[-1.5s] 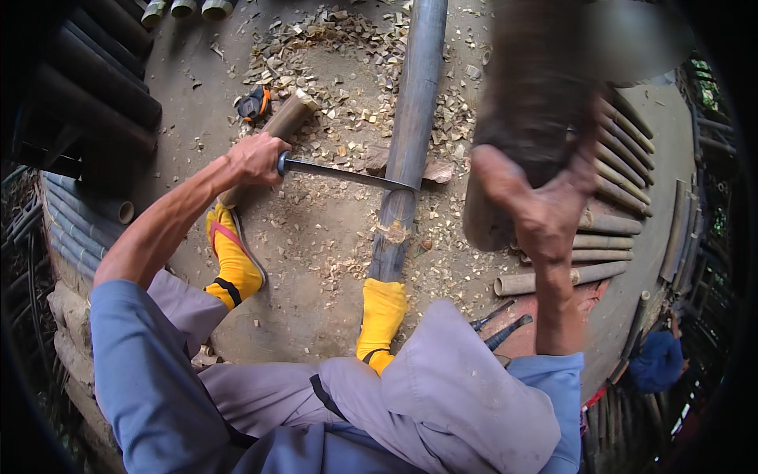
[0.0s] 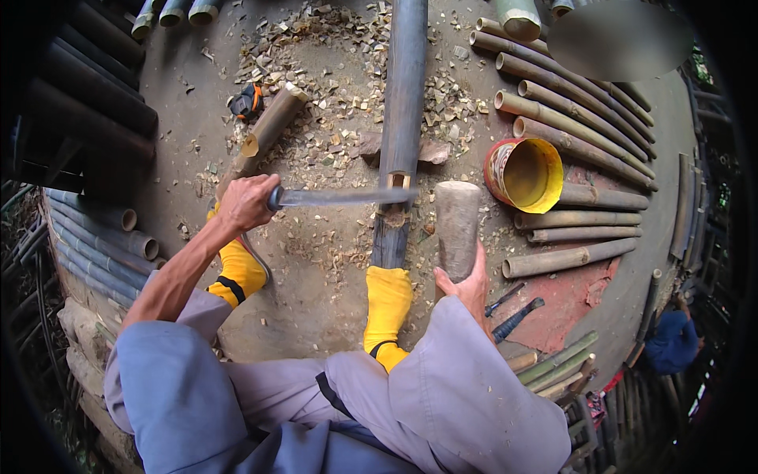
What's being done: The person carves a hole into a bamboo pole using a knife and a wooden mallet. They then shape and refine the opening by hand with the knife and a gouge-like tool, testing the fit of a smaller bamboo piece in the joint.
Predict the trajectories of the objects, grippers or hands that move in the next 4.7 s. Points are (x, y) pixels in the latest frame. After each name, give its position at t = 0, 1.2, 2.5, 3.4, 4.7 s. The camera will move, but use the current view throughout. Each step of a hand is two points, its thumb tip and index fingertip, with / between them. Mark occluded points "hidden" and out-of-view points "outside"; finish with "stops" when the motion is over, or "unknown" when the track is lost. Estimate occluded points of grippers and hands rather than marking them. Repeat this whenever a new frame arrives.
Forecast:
wooden mallet: (457, 229) (409, 278) (398, 222) (456, 216) (401, 283)
long straight knife: (326, 197) (329, 201) (320, 192) (333, 172) (340, 199)
left hand: (271, 199)/(270, 188) (269, 191)/(273, 180) (273, 185)/(279, 173) (286, 182)/(279, 171) (282, 181)/(289, 172)
right hand: (437, 271)/(474, 234) (433, 281)/(443, 236) (425, 256)/(433, 209) (456, 249)/(475, 181) (422, 280)/(429, 256)

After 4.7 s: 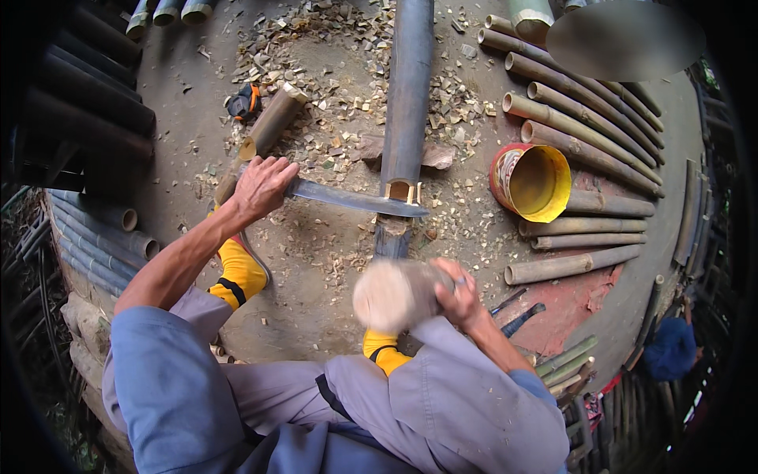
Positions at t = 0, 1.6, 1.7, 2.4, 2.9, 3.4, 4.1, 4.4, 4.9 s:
wooden mallet: (400, 294) (446, 222) stops
long straight knife: (341, 199) (592, 222) stops
curved carving knife with dark wrapped handle: (522, 320) (522, 320) (522, 320) (522, 331) (542, 221) (453, 268) (429, 236) (403, 250) (469, 177)
left hand: (281, 183)/(288, 175) (345, 191)/(335, 174) (349, 200)/(338, 181) (390, 223)/(376, 216) (397, 223)/(385, 217) (437, 239)/(445, 239) (427, 220)/(440, 235) (410, 229)/(408, 243) (409, 187)/(430, 182)
right hand: (422, 288)/(429, 267) (569, 263)/(580, 270) (566, 273)/(578, 280) (503, 327)/(520, 326) (531, 229)/(542, 209) (452, 277)/(449, 233) (455, 260)/(430, 225) (399, 273)/(405, 235) (436, 199)/(428, 181)

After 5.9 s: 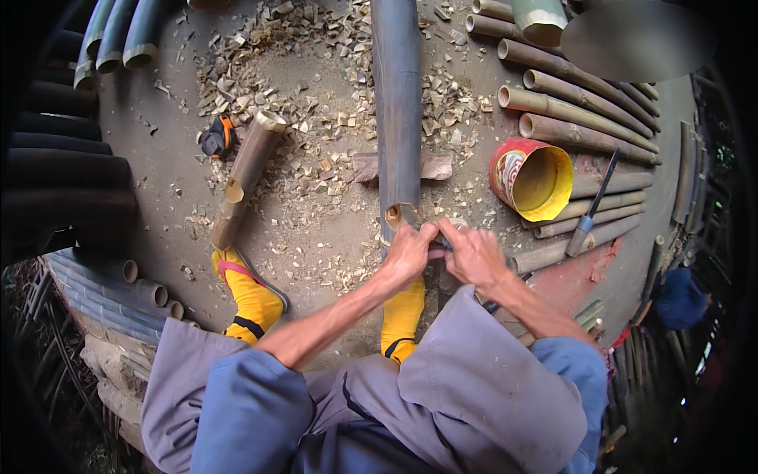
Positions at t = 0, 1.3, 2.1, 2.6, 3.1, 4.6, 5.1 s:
curved carving knife with dark wrapped handle: (438, 239) (423, 205) (357, 193) (334, 283) (324, 238) (383, 200) (318, 244)
left hand: (435, 227)/(445, 231) (428, 267)/(417, 236) (318, 185)/(322, 179) (333, 293)/(330, 275) (301, 244)/(307, 230) (331, 192)/(332, 187) (315, 265)/(312, 245)
right hand: (448, 249)/(443, 223) (446, 250)/(456, 200) (355, 211)/(356, 177) (357, 280)/(340, 265) (341, 257)/(334, 225) (363, 214)/(367, 188) (349, 246)/(333, 237)

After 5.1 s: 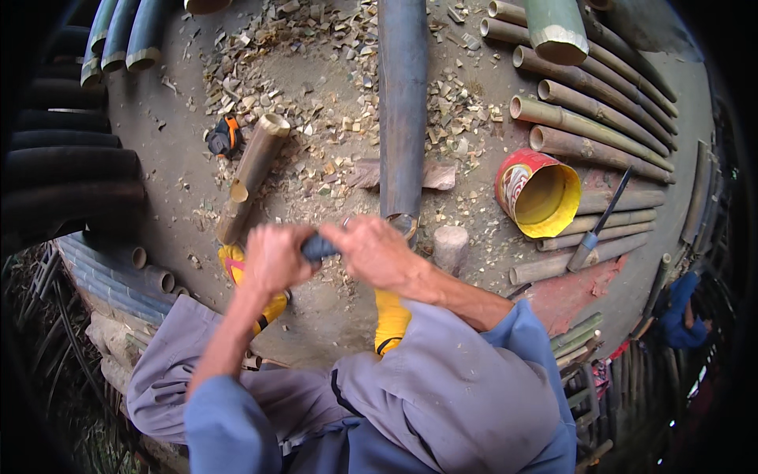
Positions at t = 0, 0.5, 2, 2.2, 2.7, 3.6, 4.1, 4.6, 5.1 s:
curved carving knife with dark wrapped handle: (320, 245) (340, 211) (331, 270) (441, 265) (452, 266) (448, 248) (403, 278) (445, 235) (440, 251)
left hand: (317, 265)/(314, 246) (308, 208)/(312, 200) (327, 285)/(321, 269) (409, 322)/(396, 267) (449, 240)/(453, 250) (444, 234)/(462, 233) (410, 252)/(410, 268) (433, 220)/(451, 214) (452, 294)/(449, 256)
right hand: (350, 250)/(334, 240) (344, 237)/(343, 208) (369, 269)/(373, 239) (420, 276)/(440, 230) (456, 281)/(456, 242) (482, 256)/(449, 235) (401, 299)/(407, 261) (463, 230)/(447, 207) (438, 277)/(443, 243)

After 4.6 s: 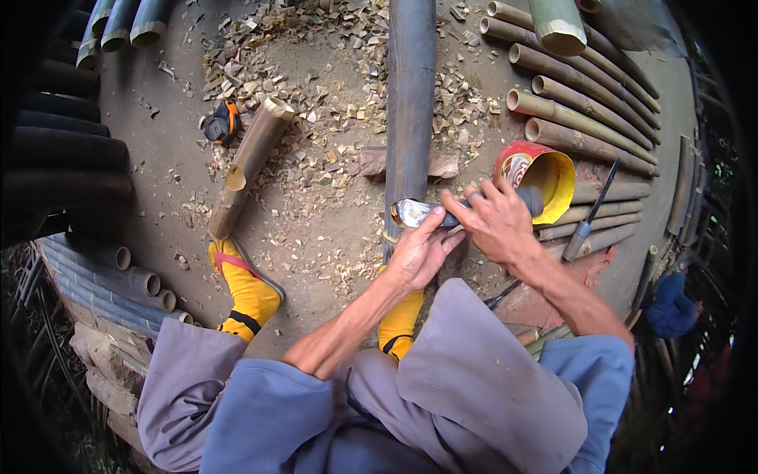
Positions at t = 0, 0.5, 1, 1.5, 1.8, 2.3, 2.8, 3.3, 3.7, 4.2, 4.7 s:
curved carving knife with dark wrapped handle: (456, 212) (451, 229) (338, 186) (372, 302) (340, 272) (416, 174) (529, 253) (531, 300) (532, 321) stops
short notched bamboo piece: (249, 166) (249, 166) (249, 166) (249, 166) (249, 166) (249, 166) (249, 166) (238, 151) (356, 165) (472, 238) (429, 222)
left hand: (435, 206)/(451, 200) (460, 279)/(452, 242) (305, 185)/(311, 165) (378, 310)/(366, 296) (343, 283)/(333, 262) (361, 149)/(360, 143) (443, 301)/(452, 259) (251, 179)/(226, 152) (395, 203)/(371, 163) (507, 294)/(517, 254) (494, 310)/(502, 278)
right hand: (466, 214)/(449, 192) (447, 260)/(449, 226) (335, 217)/(338, 178) (381, 284)/(380, 281) (357, 262)/(347, 257) (372, 183)/(388, 158) (482, 267)/(495, 230) (529, 294)/(540, 296) (388, 276)/(410, 207) (427, 234)/(433, 206) (457, 323)/(452, 245)

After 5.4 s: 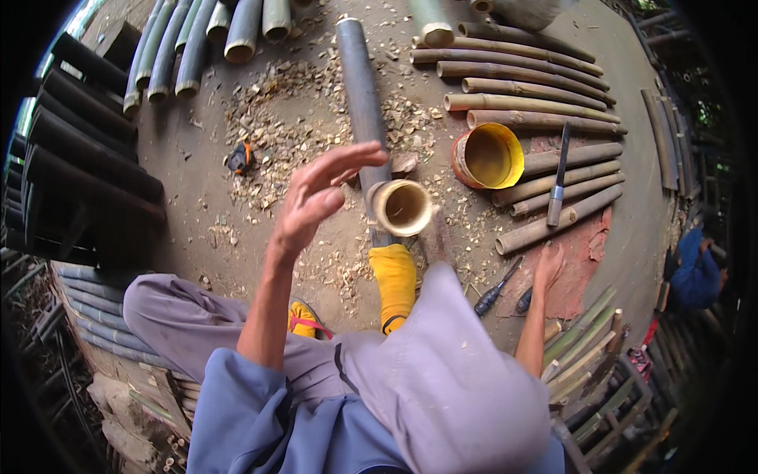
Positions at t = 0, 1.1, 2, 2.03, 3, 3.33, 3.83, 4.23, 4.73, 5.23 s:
curved carving knife with dark wrapped handle: (525, 301) (537, 297) (416, 212) (415, 210) (418, 195) (416, 223) (406, 200) (315, 244) (320, 276) (418, 207)
left hand: (345, 203)/(376, 147) (302, 168)/(270, 155) (413, 207)/(430, 205) (410, 206)/(426, 203) (403, 201)/(421, 198) (406, 218)/(422, 224) (411, 241)/(411, 215) (290, 240)/(293, 220) (323, 277)/(318, 262) (424, 242)/(404, 214)
right hand: (544, 246)/(560, 241) (533, 285)/(539, 289) (450, 221)/(420, 207) (447, 215)/(416, 205) (436, 196)/(412, 197) (431, 237)/(405, 217) (392, 212)/(392, 196) (334, 241)/(321, 206) (340, 250)/(326, 244) (420, 215)/(422, 180)

